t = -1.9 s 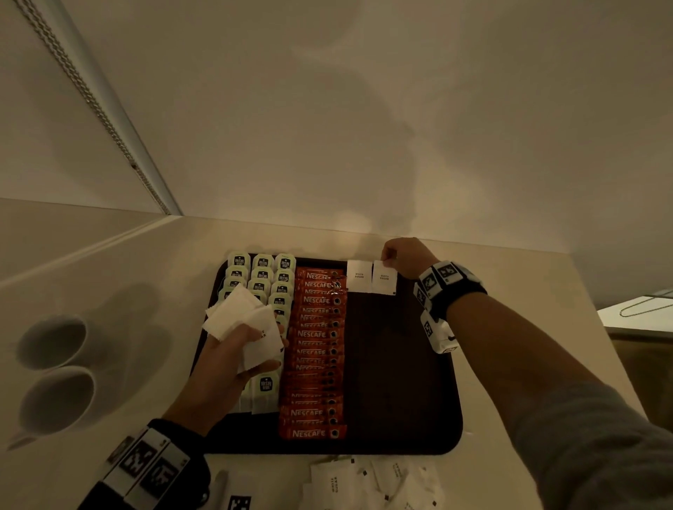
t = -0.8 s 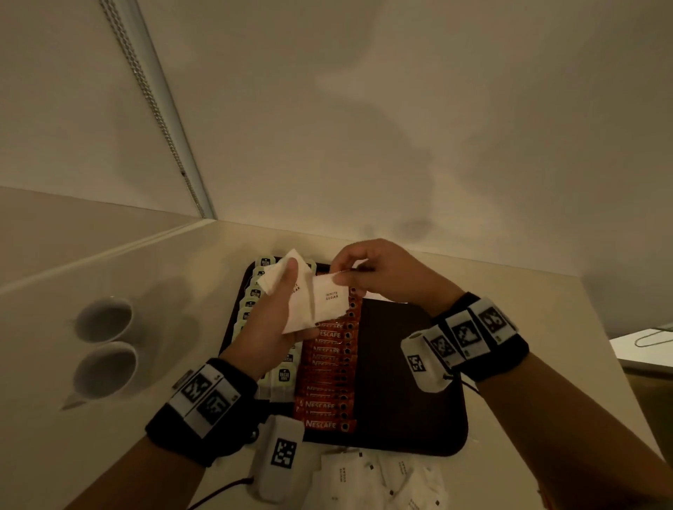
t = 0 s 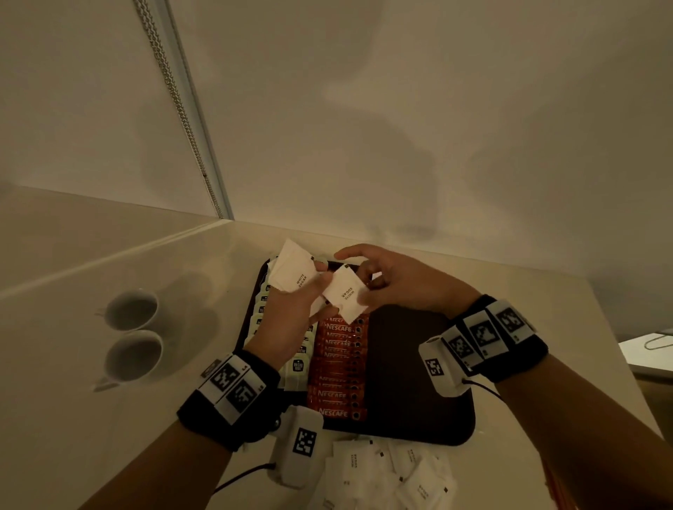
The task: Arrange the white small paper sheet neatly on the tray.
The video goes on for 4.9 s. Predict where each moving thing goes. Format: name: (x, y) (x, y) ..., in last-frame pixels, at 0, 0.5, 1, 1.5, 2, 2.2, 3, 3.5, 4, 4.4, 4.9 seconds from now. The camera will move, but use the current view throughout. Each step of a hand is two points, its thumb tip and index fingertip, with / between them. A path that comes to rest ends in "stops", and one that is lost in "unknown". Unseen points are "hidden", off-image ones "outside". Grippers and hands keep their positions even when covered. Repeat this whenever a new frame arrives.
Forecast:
bunch of white sugar packets: (293, 269) (313, 284) (304, 312) (292, 315) (296, 315) (298, 315) (306, 290) (304, 286) (299, 275) (312, 288) (303, 304)
white sugar packet: (347, 293) (351, 291) (401, 290) (385, 291) (382, 287) (382, 286) hidden hidden hidden hidden (382, 287)
white sugar packet: hidden hidden hidden hidden hidden hidden (342, 293) (350, 291) (348, 300) (357, 284) (413, 286)
left hand: (328, 274)/(324, 266) (350, 298)/(338, 277) (312, 310)/(332, 310) (299, 313)/(313, 305) (303, 313)/(314, 305) (307, 311)/(309, 300) (325, 279)/(329, 280) (336, 293)/(324, 278) (330, 282)/(325, 273) (346, 301)/(335, 288) (309, 290)/(327, 296)
right hand: (358, 301)/(336, 260) (351, 276)/(352, 273) (405, 279)/(401, 275) (388, 279)/(385, 277) (386, 274)/(383, 273) (387, 273)/(382, 273) (355, 289)/(349, 284) (363, 279)/(352, 261) (363, 313)/(342, 276) (366, 273)/(361, 273) (421, 274)/(417, 269)

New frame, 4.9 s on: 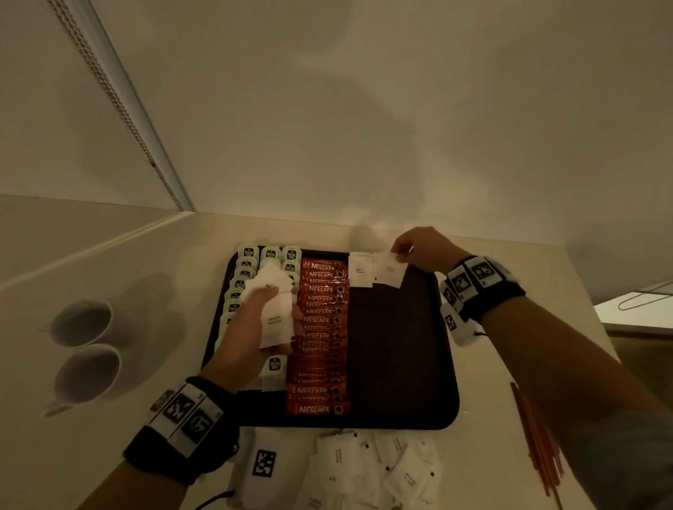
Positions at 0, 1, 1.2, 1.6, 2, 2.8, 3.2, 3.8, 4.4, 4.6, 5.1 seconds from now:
bunch of white sugar packets: (270, 302) (280, 276) (281, 274) (273, 285) (281, 281) (272, 299) (272, 301) (263, 283) (278, 279) (302, 267) (306, 289)
white sugar packet: hidden (281, 292) (287, 282) (300, 272) (315, 276) (365, 283) stops
white sugar packet: hidden hidden hidden hidden hidden hidden hidden (305, 277) (331, 285) (344, 290) (366, 258)
left hand: (276, 287)/(297, 291) (253, 251)/(305, 263) (262, 243)/(307, 254) (278, 252)/(298, 255) (312, 292)/(307, 273) (279, 293)/(277, 278) (286, 302)/(283, 280) (298, 289)/(289, 272) (308, 279)/(303, 271) (328, 273)/(326, 266) (330, 292)/(327, 286)
right hand: (399, 257)/(395, 251) (347, 236)/(344, 236) (285, 278)/(281, 252) (299, 255)/(298, 250) (313, 255)/(313, 255) (373, 271)/(372, 270) (365, 267)/(365, 266) (316, 268)/(308, 254) (347, 290)/(342, 273) (335, 289)/(329, 283) (376, 245)/(373, 244)

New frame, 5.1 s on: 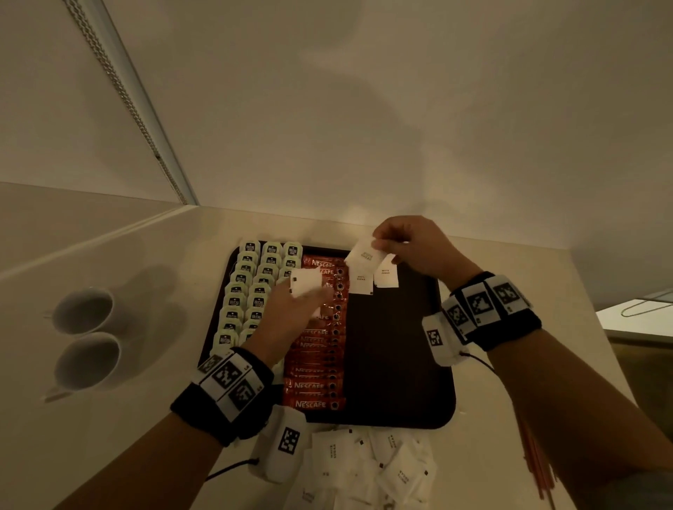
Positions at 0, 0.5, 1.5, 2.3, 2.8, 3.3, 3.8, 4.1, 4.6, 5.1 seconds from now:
bunch of white sugar packets: (306, 284) (274, 303) (298, 285) (271, 273) (274, 260) (274, 283) (270, 282) (271, 283) (282, 281) hidden
white sugar packet: (366, 256) (391, 284) hidden (382, 289) stops
white sugar packet: hidden hidden (300, 284) (313, 271) (314, 280) (357, 275) (363, 292) stops
white sugar packet: hidden hidden hidden hidden hidden hidden hidden hidden (294, 275) (348, 265)
left hand: (329, 288)/(326, 282) (272, 292)/(291, 286) (291, 268)/(316, 260) (291, 279)/(297, 261) (306, 264)/(304, 260) (279, 276)/(295, 277) (276, 275)/(282, 266) (276, 280)/(279, 268) (297, 281)/(299, 270) (302, 289)/(304, 277)
right hand: (376, 243)/(374, 242) (396, 270)/(393, 269) (296, 288)/(287, 255) (321, 265)/(309, 248) (313, 268)/(305, 253) (364, 259)/(359, 256) (370, 276)/(368, 276) (367, 274)/(365, 274) (335, 241)/(336, 247) (355, 248)/(350, 247)

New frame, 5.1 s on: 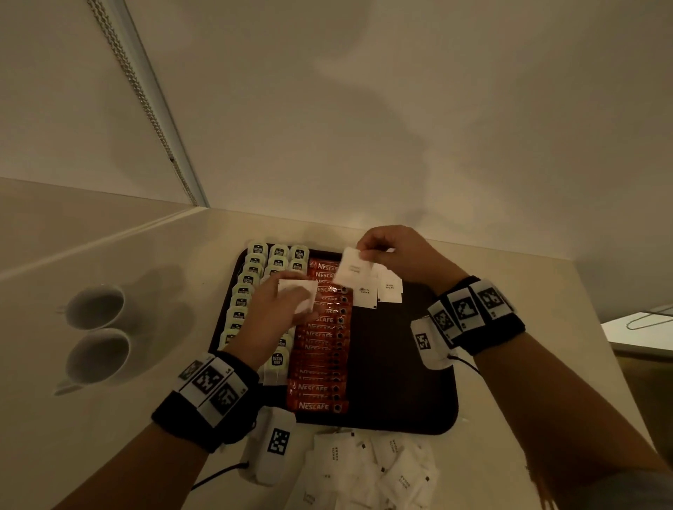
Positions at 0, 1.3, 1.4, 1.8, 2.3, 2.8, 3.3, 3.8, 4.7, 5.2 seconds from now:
white sugar packet: (354, 269) (391, 302) (391, 302) (391, 302) (391, 302) (391, 302) hidden hidden hidden hidden
white sugar packet: (298, 295) (317, 274) (319, 276) (327, 277) (324, 281) (321, 272) (379, 307) (368, 300) (366, 307) (366, 307)
left hand: (308, 292)/(311, 280) (306, 264)/(314, 262) (315, 268)/(318, 260) (327, 289)/(328, 275) (318, 257)/(324, 245) (327, 287)/(327, 273) (252, 325)/(262, 319) (166, 421)/(181, 414) (254, 434)/(262, 430) outside/(359, 473)
right hand: (362, 253)/(357, 252) (332, 247)/(325, 253) (320, 250)/(316, 254) (323, 255)/(320, 257) (325, 282)/(324, 268) (325, 259)/(323, 256) (385, 294)/(384, 292) (375, 288)/(374, 287) (357, 467)/(357, 438) (376, 458)/(433, 439)

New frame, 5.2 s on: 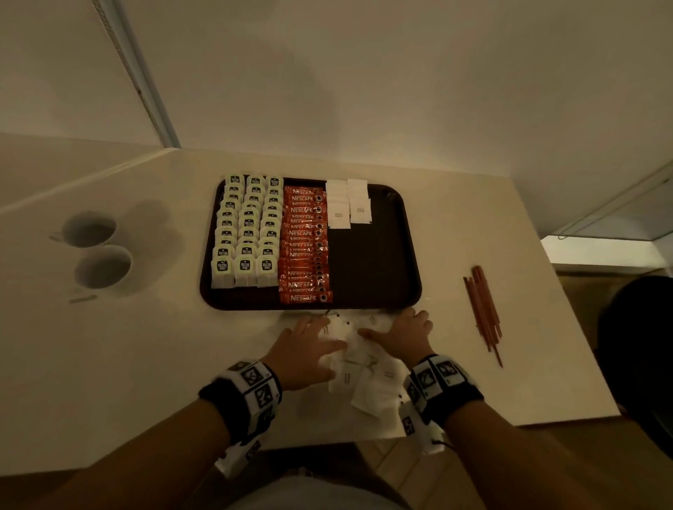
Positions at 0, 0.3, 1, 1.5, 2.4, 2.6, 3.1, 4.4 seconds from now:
bunch of white sugar packets: (381, 328) (373, 327) (411, 333) (423, 269) (339, 218) (323, 221) (312, 229) (279, 227)
white sugar packet: hidden hidden hidden hidden hidden hidden (313, 229) (370, 200)
left hand: (336, 374)/(346, 340) (337, 374)/(347, 340) (331, 325)/(342, 309) (377, 265)/(375, 247) (339, 211)/(339, 195) (320, 206)/(329, 190) (324, 215)/(331, 210) (291, 226)/(288, 210)
right hand: (358, 328)/(403, 314) (361, 323)/(400, 314) (414, 322)/(422, 336) (434, 254)/(441, 258) (342, 221)/(355, 199) (322, 219)/(339, 200) (341, 214)/(347, 214) (379, 202)/(376, 203)

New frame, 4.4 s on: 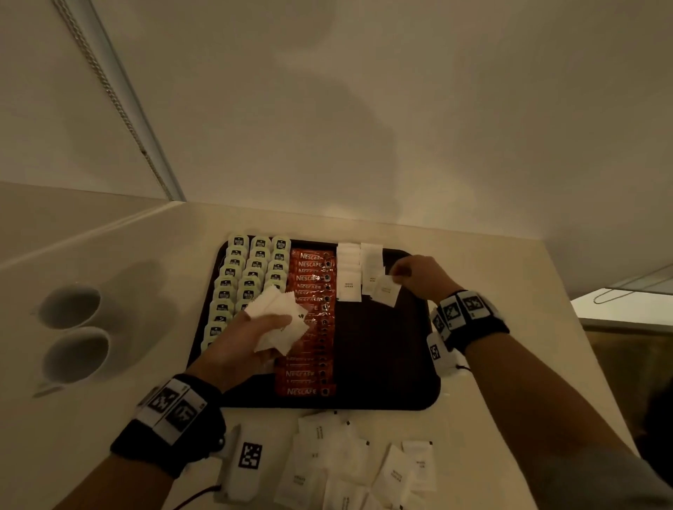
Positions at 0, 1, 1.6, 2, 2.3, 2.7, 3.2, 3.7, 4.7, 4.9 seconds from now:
bunch of white sugar packets: (278, 319) (283, 303) (290, 302) (273, 282) (293, 305) (291, 304) (263, 299) (268, 299) (287, 294) (294, 296)
white sugar packet: (385, 289) (371, 289) stops
white sugar packet: hidden (290, 308) (302, 265) (307, 274) (308, 266) (315, 259) (352, 299) (347, 294) stops
white sugar packet: hidden hidden hidden hidden hidden hidden (267, 296) (272, 298) (308, 266) (317, 271)
left hand: (291, 319)/(290, 296) (252, 266)/(296, 277) (300, 285)/(298, 270) (293, 262)/(291, 255) (304, 281)/(300, 274) (300, 288)/(300, 277) (257, 273)/(278, 270) (242, 263)/(278, 265) (306, 287)/(296, 268) (312, 290)/(304, 273)
right hand: (395, 276)/(392, 275) (352, 258)/(354, 254) (313, 253)/(317, 241) (313, 273)/(316, 266) (314, 251)/(314, 255) (324, 244)/(323, 242) (358, 283)/(354, 282) (349, 276)/(350, 271) (309, 245)/(307, 245) (320, 251)/(318, 251)

